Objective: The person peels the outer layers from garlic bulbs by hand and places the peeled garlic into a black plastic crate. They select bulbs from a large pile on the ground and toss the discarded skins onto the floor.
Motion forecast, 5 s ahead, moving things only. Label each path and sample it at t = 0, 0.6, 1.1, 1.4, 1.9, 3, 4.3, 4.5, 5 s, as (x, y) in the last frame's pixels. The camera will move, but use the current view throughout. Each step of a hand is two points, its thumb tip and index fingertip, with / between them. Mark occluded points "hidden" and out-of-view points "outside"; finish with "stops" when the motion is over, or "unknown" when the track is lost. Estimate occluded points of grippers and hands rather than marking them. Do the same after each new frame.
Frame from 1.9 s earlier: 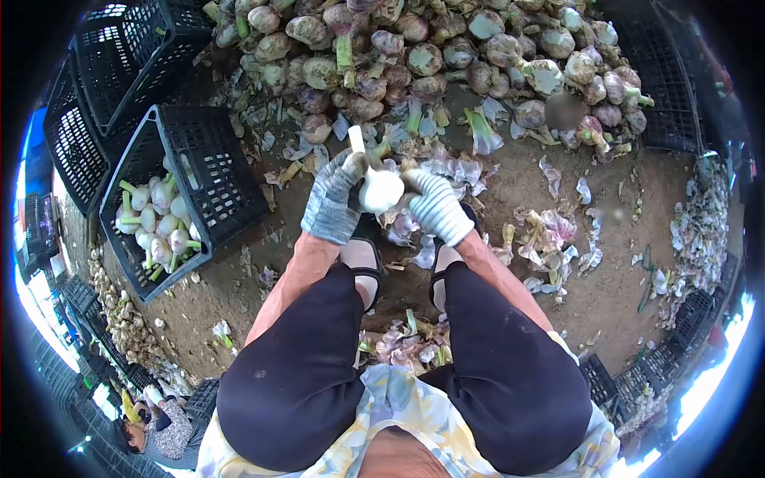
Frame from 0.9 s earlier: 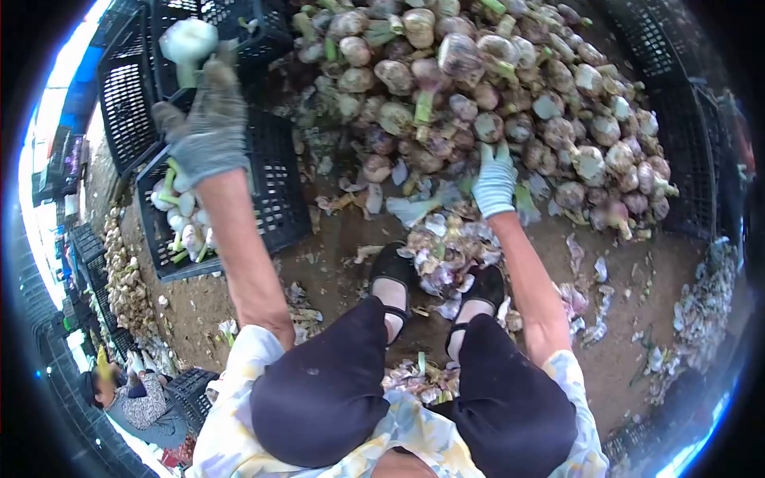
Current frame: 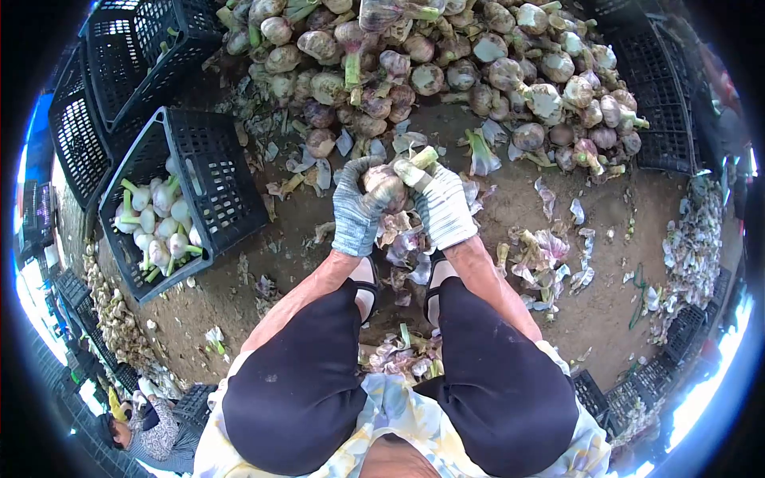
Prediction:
garlic bulb with green stem: (385, 186) (368, 188) (376, 179) (384, 196) (382, 180) (142, 210) hidden hidden hidden
garlic bulb with thick green stem: (427, 79) (427, 79) (427, 79) (427, 79) (427, 79) (427, 78) (373, 193) (372, 195) (379, 200)
left hand: (395, 183)/(378, 162) (356, 150)/(386, 176) (356, 149)/(377, 152) (389, 183)/(386, 173) (346, 155)/(371, 160) (141, 188)/(153, 169) (349, 156)/(376, 170) (347, 152)/(376, 173) (363, 165)/(393, 181)
right hand: (406, 167)/(403, 159) (408, 185)/(402, 165) (407, 195)/(404, 184) (413, 197)/(414, 184) (406, 203)/(402, 168) (427, 78)/(447, 69) (406, 187)/(403, 168) (408, 188)/(403, 163) (411, 199)/(403, 186)

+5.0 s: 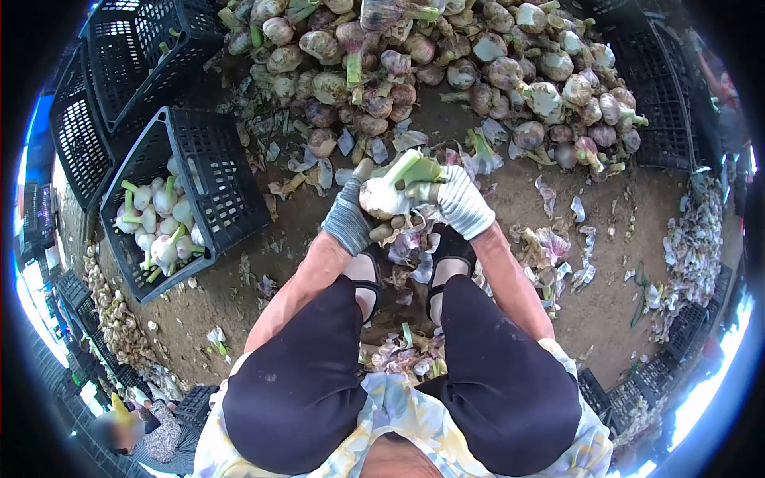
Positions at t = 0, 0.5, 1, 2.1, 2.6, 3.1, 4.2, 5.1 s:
garlic bulb with thick green stem: (381, 197) (388, 197) (380, 183) (385, 170) (372, 174) (372, 175) hidden hidden
small purplish garlic bulb: (396, 62) (396, 62) (396, 62) (396, 62) (396, 62) (396, 62) (392, 58) (390, 175)
left hand: (365, 163)/(395, 179) (386, 185)/(386, 173) (377, 171)/(373, 162) (365, 159)/(368, 166) (357, 170)/(353, 170) (376, 182)/(363, 176) (242, 142)/(235, 131) (399, 181)/(386, 159)
right hand: (413, 196)/(405, 184) (415, 192)/(411, 179) (413, 199)/(414, 162) (424, 175)/(415, 157) (399, 186)/(398, 173) (396, 195)/(394, 190) (391, 73)/(403, 48) (404, 158)/(399, 152)

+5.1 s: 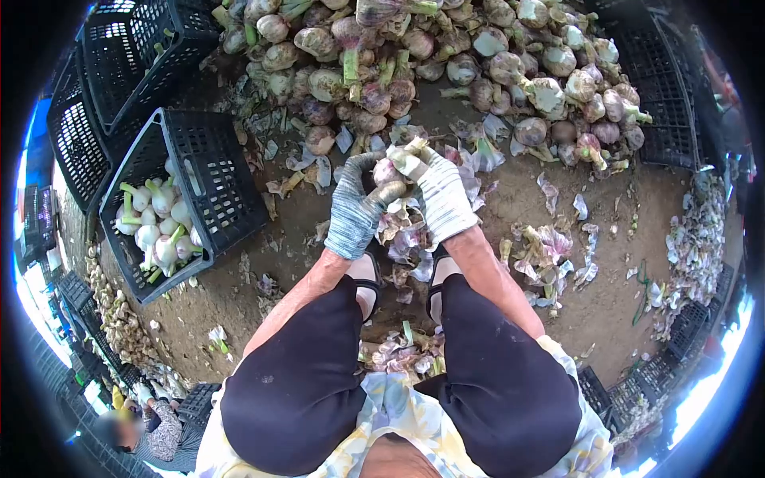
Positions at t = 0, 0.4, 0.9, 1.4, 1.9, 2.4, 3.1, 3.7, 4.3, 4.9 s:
small purplish garlic bulb: (387, 174) (384, 169) (374, 183) (378, 171) (388, 183) (389, 185) (371, 184) (384, 185) (384, 192) (354, 186)
left hand: (397, 181)/(383, 158) (381, 170)/(384, 157) (356, 162)/(379, 172) (376, 163)/(374, 147) (396, 180)/(394, 165) (394, 181)/(392, 173) (357, 166)/(370, 161) (373, 165)/(381, 160) (381, 175)/(377, 169) (326, 156)/(346, 163)
right hand: (402, 157)/(397, 150) (406, 156)/(400, 152) (402, 181)/(395, 172) (409, 175)/(403, 166) (402, 189)/(401, 181) (408, 180)/(407, 167) (423, 185)/(429, 155) (389, 192)/(399, 166) (401, 188)/(400, 170) (388, 243)/(390, 234)

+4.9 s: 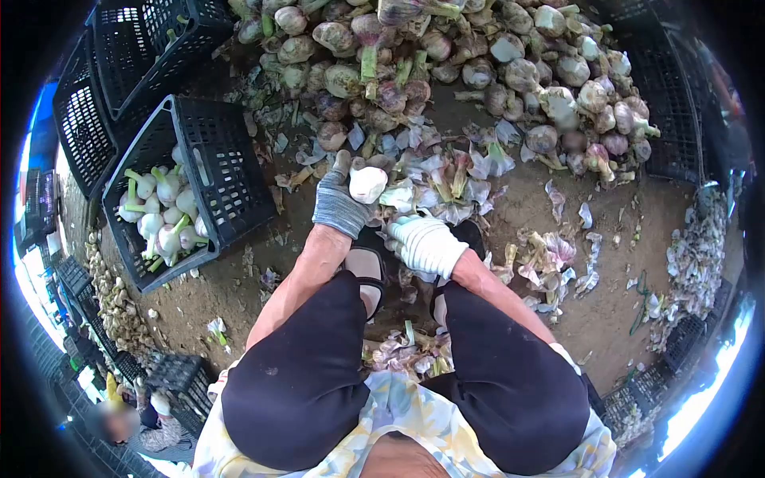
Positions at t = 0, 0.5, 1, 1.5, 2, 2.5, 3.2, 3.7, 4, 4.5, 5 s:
small purplish garlic bulb: (367, 184) (91, 55) hidden hidden hidden hidden hidden hidden hidden hidden hidden
large purple-streaked garlic bulb: (400, 8) (400, 8) (381, 79) (391, 172) (394, 170) (407, 183) (422, 173) (413, 171) (423, 178) (395, 186) (388, 173)
left hand: (340, 153)/(360, 161) (144, 113)/(171, 79) (336, 98)/(367, 98) (418, 181)/(387, 144) (387, 160)/(390, 150) (371, 139)/(413, 162) (395, 149)/(393, 153) (408, 160)/(404, 157) (404, 179)/(406, 168) (369, 153)/(386, 157) (361, 148)/(368, 152)
right hand: (398, 242)/(399, 234) (441, 115)/(446, 99) (420, 77)/(405, 62) (415, 158)/(411, 150) (411, 161)/(409, 155) (424, 184)/(412, 167) (431, 185)/(424, 169) (433, 189)/(428, 173) (452, 180)/(445, 171) (420, 205)/(420, 187) (483, 174)/(486, 158)

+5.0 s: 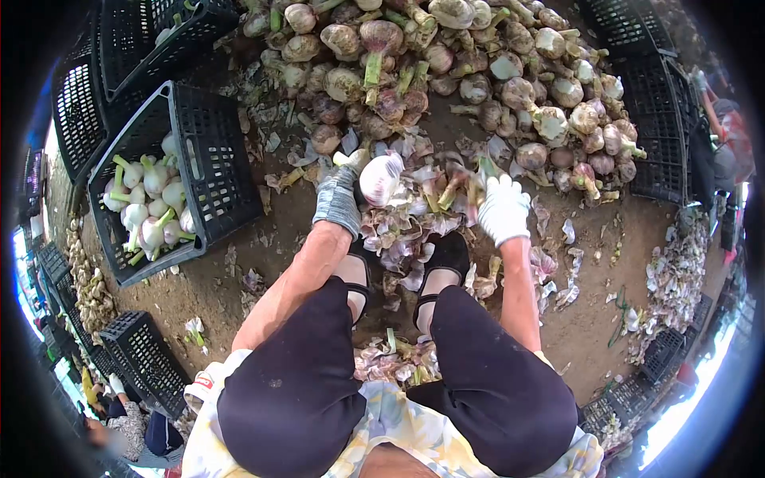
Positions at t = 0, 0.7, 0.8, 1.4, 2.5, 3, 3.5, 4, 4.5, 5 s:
large purple-streaked garlic bulb: (380, 180) (184, 179) (129, 190) hidden hidden hidden hidden hidden hidden hidden
brownish garlic bulb with long stem: (452, 12) (452, 12) (449, 8) (386, 168) (370, 189) (389, 197) (392, 197) (392, 190) (381, 201) (373, 173)
left hand: (359, 153)/(364, 158) (169, 170)/(154, 166) (127, 171)/(98, 171) (389, 156)/(392, 136) (353, 158)/(375, 169) (384, 176)/(387, 165) (388, 171)/(390, 169) (394, 170)/(388, 161) (368, 162)/(382, 169) (351, 153)/(365, 157)
right hand: (475, 187)/(478, 171) (466, 84)/(466, 49) (462, 24)/outside (416, 152)/(415, 137) (412, 185)/(407, 173) (418, 199)/(411, 190) (425, 192)/(419, 182) (419, 202)/(426, 163) (419, 208)/(407, 181) (420, 193)/(427, 157)

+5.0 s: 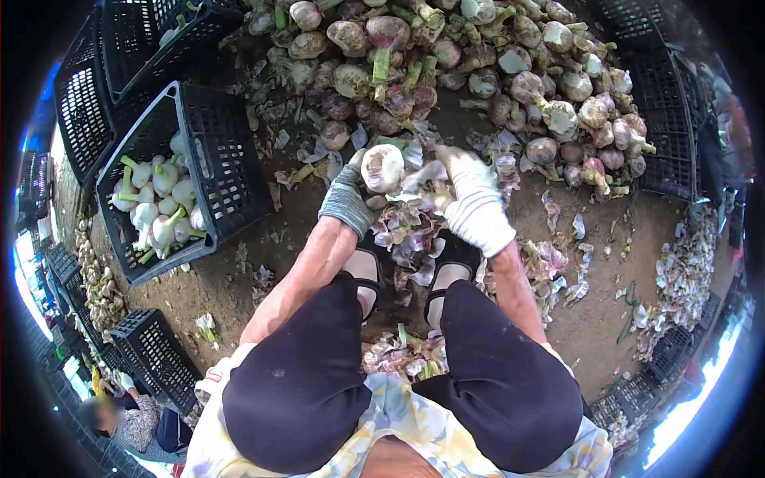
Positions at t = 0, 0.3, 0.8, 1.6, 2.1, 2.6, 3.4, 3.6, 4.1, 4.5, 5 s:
brownish garlic bulb with long stem: (382, 168) (398, 171) (397, 173) hidden hidden hidden hidden hidden hidden hidden hidden
round brownish garlic bulb: (527, 87) (527, 87) (527, 87) (530, 86) (429, 154) (407, 184) (401, 177) (391, 183) (399, 190) (391, 201) (393, 178)
left hand: (361, 149)/(375, 153) (375, 156)/(386, 158) (368, 160)/(372, 171) (141, 186)/(128, 181) (404, 144)/(428, 139) (417, 186)/(407, 155) (397, 159)/(402, 152) (383, 158)/(398, 160) (397, 177)/(398, 170) (377, 163)/(393, 169) (368, 158)/(382, 162)
right hand: (430, 188)/(437, 153) (408, 198)/(416, 160) (421, 199)/(427, 178) (506, 107)/(523, 82) (468, 158)/(462, 139) (435, 176)/(430, 168) (430, 193)/(420, 176) (426, 204)/(418, 190) (440, 193)/(437, 178) (439, 206)/(430, 172) (413, 233)/(398, 226)

